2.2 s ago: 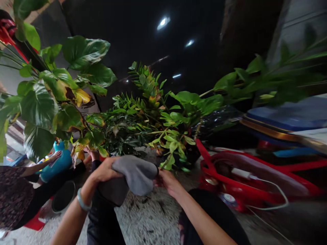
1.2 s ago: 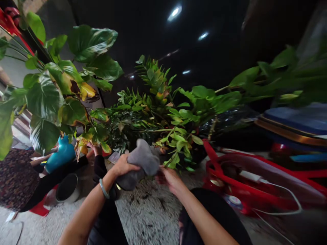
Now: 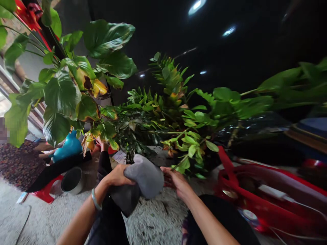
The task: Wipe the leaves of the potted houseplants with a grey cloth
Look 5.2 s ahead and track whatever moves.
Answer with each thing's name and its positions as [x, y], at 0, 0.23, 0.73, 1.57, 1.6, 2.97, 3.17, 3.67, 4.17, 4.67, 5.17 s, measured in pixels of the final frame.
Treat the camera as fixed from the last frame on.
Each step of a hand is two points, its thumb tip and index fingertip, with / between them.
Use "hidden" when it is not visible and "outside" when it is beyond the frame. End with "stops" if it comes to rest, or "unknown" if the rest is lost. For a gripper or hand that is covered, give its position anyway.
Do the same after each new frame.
grey cleaning cloth: [138, 181] [141, 146] [142, 139] [141, 180] [141, 180] [113, 137] [122, 165] [124, 152] [128, 154] [142, 123] [150, 132]
left hand: [136, 185]/[138, 173] [136, 152]/[134, 140] [138, 148]/[136, 136] [140, 182]/[142, 174] [140, 182]/[142, 174] [113, 141]/[108, 137] [125, 159]/[122, 153] [124, 153]/[120, 148] [127, 158]/[122, 150] [142, 135]/[135, 126] [148, 136]/[143, 126]

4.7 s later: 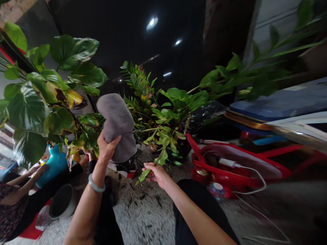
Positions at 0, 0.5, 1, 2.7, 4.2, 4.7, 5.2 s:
grey cleaning cloth: [119, 128] [127, 135] [136, 175] [144, 193] [113, 161] [110, 151] [106, 139]
left hand: [120, 140]/[113, 132] [126, 140]/[121, 131] [139, 178]/[137, 168] [145, 186]/[148, 173] [115, 161]/[111, 156] unknown
right hand: [144, 166]/[144, 165] [145, 165]/[145, 164] [150, 165]/[148, 161] [154, 157]/[155, 159] [151, 159]/[152, 157] stops

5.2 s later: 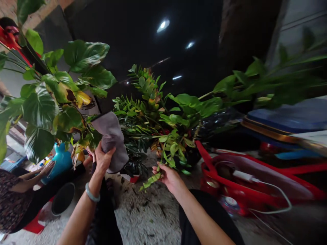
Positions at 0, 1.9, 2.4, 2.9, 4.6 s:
grey cleaning cloth: [112, 141] [117, 151] [109, 172] hidden [146, 191]
left hand: [114, 149]/[108, 142] [107, 153]/[104, 143] [102, 168]/[101, 157] unknown
right hand: [157, 165]/[157, 163] [156, 165]/[156, 163] [156, 165]/[156, 163] [157, 166]/[157, 164] [157, 168]/[160, 171]

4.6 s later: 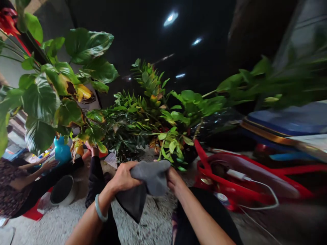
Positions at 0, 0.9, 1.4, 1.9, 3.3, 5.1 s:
grey cleaning cloth: [143, 184] [141, 141] [127, 148] hidden [132, 167] hidden
left hand: [140, 178]/[143, 163] [139, 151]/[136, 139] [128, 153]/[122, 145] unknown

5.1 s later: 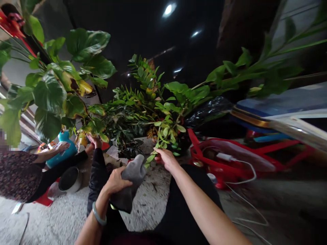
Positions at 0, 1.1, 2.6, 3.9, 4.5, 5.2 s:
grey cleaning cloth: hidden [139, 178] [126, 138] [112, 134] [110, 145] [124, 147]
right hand: [152, 149]/[154, 150] [156, 156]/[160, 156] [155, 153]/[158, 155] [151, 151]/[153, 153] stops

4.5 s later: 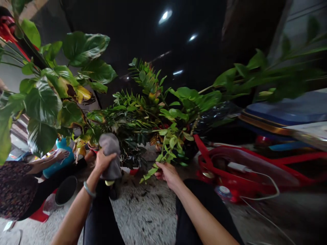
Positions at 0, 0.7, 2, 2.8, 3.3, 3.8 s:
grey cleaning cloth: [110, 157] [126, 160] [128, 175] [147, 146] [115, 143] [117, 143]
left hand: [115, 154]/[111, 149] [125, 160]/[123, 151] [127, 179]/[122, 169] [113, 155]/[112, 154] [109, 150]/[110, 150] unknown
right hand: [154, 163]/[156, 164] [157, 163]/[158, 165] [124, 193]/[130, 167] [138, 152]/[146, 146] [109, 151]/[115, 144] [115, 151]/[118, 142]

